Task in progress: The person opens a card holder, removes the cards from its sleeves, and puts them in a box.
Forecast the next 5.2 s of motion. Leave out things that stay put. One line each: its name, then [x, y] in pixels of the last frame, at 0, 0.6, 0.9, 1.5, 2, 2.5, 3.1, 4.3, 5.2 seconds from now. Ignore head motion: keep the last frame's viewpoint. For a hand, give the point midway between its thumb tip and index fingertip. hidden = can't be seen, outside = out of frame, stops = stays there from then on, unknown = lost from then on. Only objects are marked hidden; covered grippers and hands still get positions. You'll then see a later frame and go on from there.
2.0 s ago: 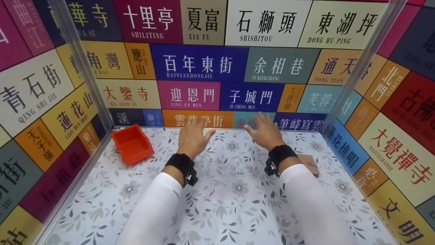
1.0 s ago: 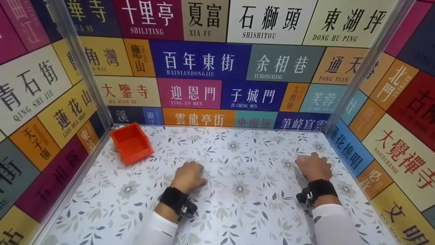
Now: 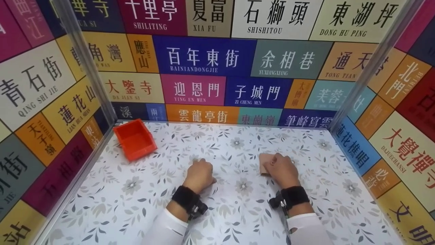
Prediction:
pinkish-tan card holder with clear sleeves: [268, 164] [234, 171] [233, 171] [232, 172] [233, 173] [233, 172] [234, 169] [232, 171] [233, 173]
left hand: [217, 175] [230, 167] [233, 174] [232, 175] [231, 176] [229, 176] [237, 165] [222, 167] [226, 171]
right hand: [272, 160] [242, 166] [240, 168] [242, 167] [243, 166] [245, 168] [244, 157] [252, 163] [246, 162]

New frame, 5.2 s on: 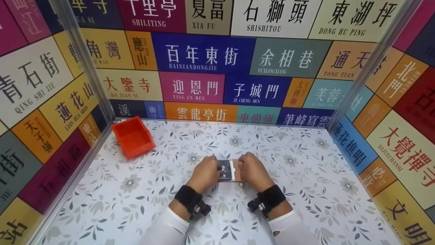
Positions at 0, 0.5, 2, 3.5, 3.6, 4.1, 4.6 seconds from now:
black card with white lettering: [224, 169] [225, 169] [230, 168] [230, 157] [230, 157] [225, 155] [214, 148]
left hand: [224, 169] [225, 171] [227, 172] [230, 152] [230, 152] [226, 150] [216, 144]
right hand: [244, 160] [241, 163] [239, 163] [237, 156] [237, 156] [236, 160] [242, 171]

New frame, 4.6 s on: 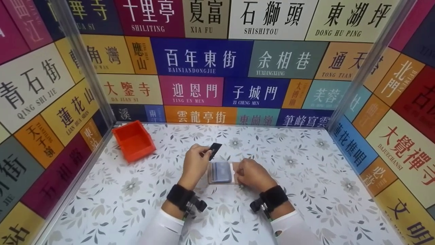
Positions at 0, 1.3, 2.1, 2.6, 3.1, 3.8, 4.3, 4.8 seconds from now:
black card with white lettering: [213, 150] hidden hidden hidden [137, 150] stops
left hand: [215, 147] [144, 141] [150, 147] [151, 146] [188, 144] [221, 171] stops
right hand: [242, 172] [243, 171] [243, 174] [245, 175] [244, 174] [243, 172] [233, 164] [222, 167]

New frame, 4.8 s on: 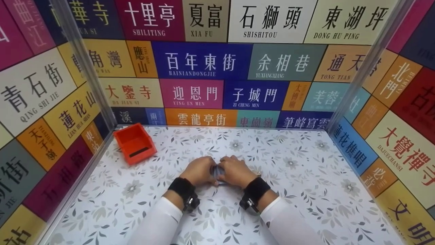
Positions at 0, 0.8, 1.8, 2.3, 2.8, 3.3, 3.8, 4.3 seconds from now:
pinkish-tan card holder with clear sleeves: [220, 174] [221, 176] [229, 175] stops
right hand: [222, 169] [225, 171] [246, 165] [246, 168] [235, 164] stops

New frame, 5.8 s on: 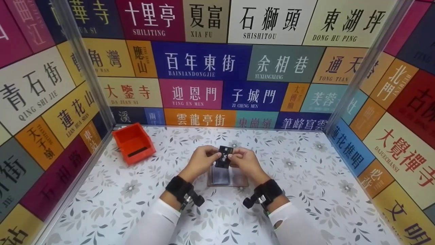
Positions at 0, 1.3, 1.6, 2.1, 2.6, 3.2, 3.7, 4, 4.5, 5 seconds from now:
black card with white lettering: [224, 157] [196, 144] [181, 141] hidden hidden hidden hidden hidden hidden [138, 151]
left hand: [225, 150] [198, 142] [184, 139] [153, 139] [146, 140] [147, 145] [150, 148] [152, 151] [158, 144] [204, 157]
right hand: [233, 153] [239, 172] stops

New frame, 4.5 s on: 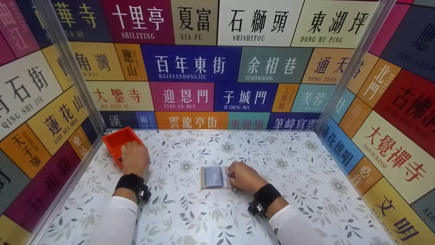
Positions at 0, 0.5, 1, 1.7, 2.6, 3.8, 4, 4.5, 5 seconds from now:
left hand: [149, 148] [196, 159] [213, 172] [214, 176] [213, 177] stops
right hand: [232, 174] [232, 174] [232, 174] [233, 175] [231, 174] [220, 176] [222, 175] [227, 173] [237, 168]

